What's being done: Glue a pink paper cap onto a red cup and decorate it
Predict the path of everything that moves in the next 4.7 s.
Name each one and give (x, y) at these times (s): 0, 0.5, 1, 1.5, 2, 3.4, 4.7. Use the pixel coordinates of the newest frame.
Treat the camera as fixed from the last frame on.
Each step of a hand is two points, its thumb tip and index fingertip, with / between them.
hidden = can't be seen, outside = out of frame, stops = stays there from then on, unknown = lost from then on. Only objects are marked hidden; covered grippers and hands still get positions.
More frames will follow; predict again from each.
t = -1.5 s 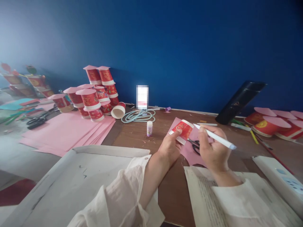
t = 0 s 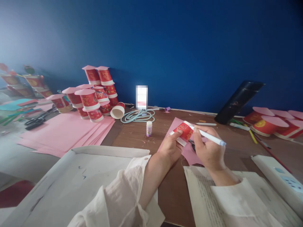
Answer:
white marker with pale blue end: (209, 136) (208, 136) (208, 137) (209, 137) (208, 137) (210, 140) (201, 138)
right hand: (196, 129)/(195, 127) (196, 130)/(194, 128) (196, 130)/(194, 128) (196, 130)/(194, 128) (196, 130)/(195, 129) (195, 132)/(194, 130) (189, 132)/(188, 130)

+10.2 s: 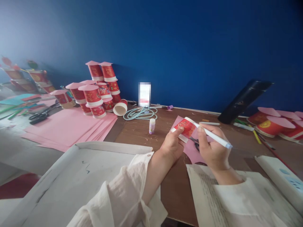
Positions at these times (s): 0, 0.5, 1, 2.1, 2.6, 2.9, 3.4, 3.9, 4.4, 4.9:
white marker with pale blue end: (214, 137) (213, 136) (210, 136) (219, 132) (209, 131) (208, 131) (209, 132) (223, 134) (220, 140) (219, 139)
left hand: (185, 126)/(184, 124) (186, 126)/(185, 125) (186, 126)/(185, 125) (183, 125)/(185, 124) (184, 124)/(188, 124) (185, 123)/(189, 124) (198, 131)/(196, 129) (193, 129)/(190, 127) (193, 129)/(190, 127) (190, 128)/(187, 126)
right hand: (200, 129)/(199, 125) (199, 128)/(197, 126) (197, 129)/(196, 128) (210, 124)/(209, 119) (197, 126)/(195, 120) (196, 127)/(195, 121) (195, 126)/(194, 120) (216, 126)/(214, 117) (205, 130)/(204, 126) (204, 129)/(202, 126)

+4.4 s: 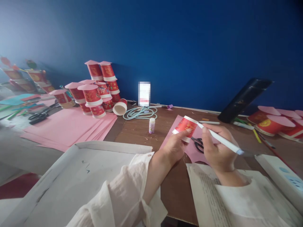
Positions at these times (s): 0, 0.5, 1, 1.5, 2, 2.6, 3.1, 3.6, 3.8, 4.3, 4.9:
white marker with pale blue end: (220, 139) (219, 138) (219, 138) (217, 137) (214, 137) (212, 137) (210, 138) (208, 138) (208, 139) (216, 131) (207, 131)
left hand: (192, 128)/(190, 126) (190, 127)/(187, 125) (190, 127)/(187, 125) (189, 127)/(188, 125) (189, 127)/(188, 126) (188, 127)/(186, 126) (187, 127)/(186, 125) (186, 127)/(186, 126) (186, 126)/(186, 126) (185, 125)/(188, 126) (196, 130)/(196, 127)
right hand: (205, 129)/(204, 125) (204, 128)/(202, 125) (203, 128)/(202, 125) (202, 129)/(201, 125) (200, 129)/(198, 126) (199, 129)/(197, 127) (197, 130)/(196, 129) (195, 132)/(194, 130) (194, 132)/(194, 130) (210, 122)/(206, 119) (200, 126)/(201, 121)

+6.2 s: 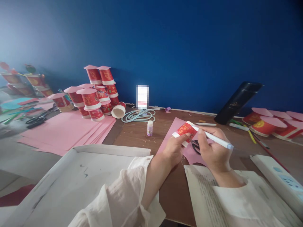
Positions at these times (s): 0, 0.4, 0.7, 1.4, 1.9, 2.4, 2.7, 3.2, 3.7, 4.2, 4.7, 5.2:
white marker with pale blue end: (214, 137) (212, 137) (212, 138) (212, 138) (211, 139) (210, 138) (209, 139) (209, 140) (206, 139) (206, 139) (207, 139) (210, 138)
left hand: (192, 133)/(191, 130) (191, 132)/(190, 130) (190, 131)/(189, 130) (188, 130)/(187, 129) (187, 130)/(185, 129) (187, 130)/(186, 129) (187, 130)/(185, 131) (189, 130)/(186, 129) (189, 130)/(188, 130) (187, 130)/(185, 131) (187, 129)/(185, 130) (191, 132)/(188, 130)
right hand: (201, 130)/(199, 129) (200, 130)/(199, 130) (200, 131)/(198, 130) (199, 131)/(198, 130) (199, 131)/(198, 130) (197, 132)/(196, 132) (196, 132)/(195, 133) (197, 132)/(196, 131) (194, 133)/(193, 132) (194, 132)/(194, 134) (195, 132)/(195, 133) (197, 131)/(196, 130)

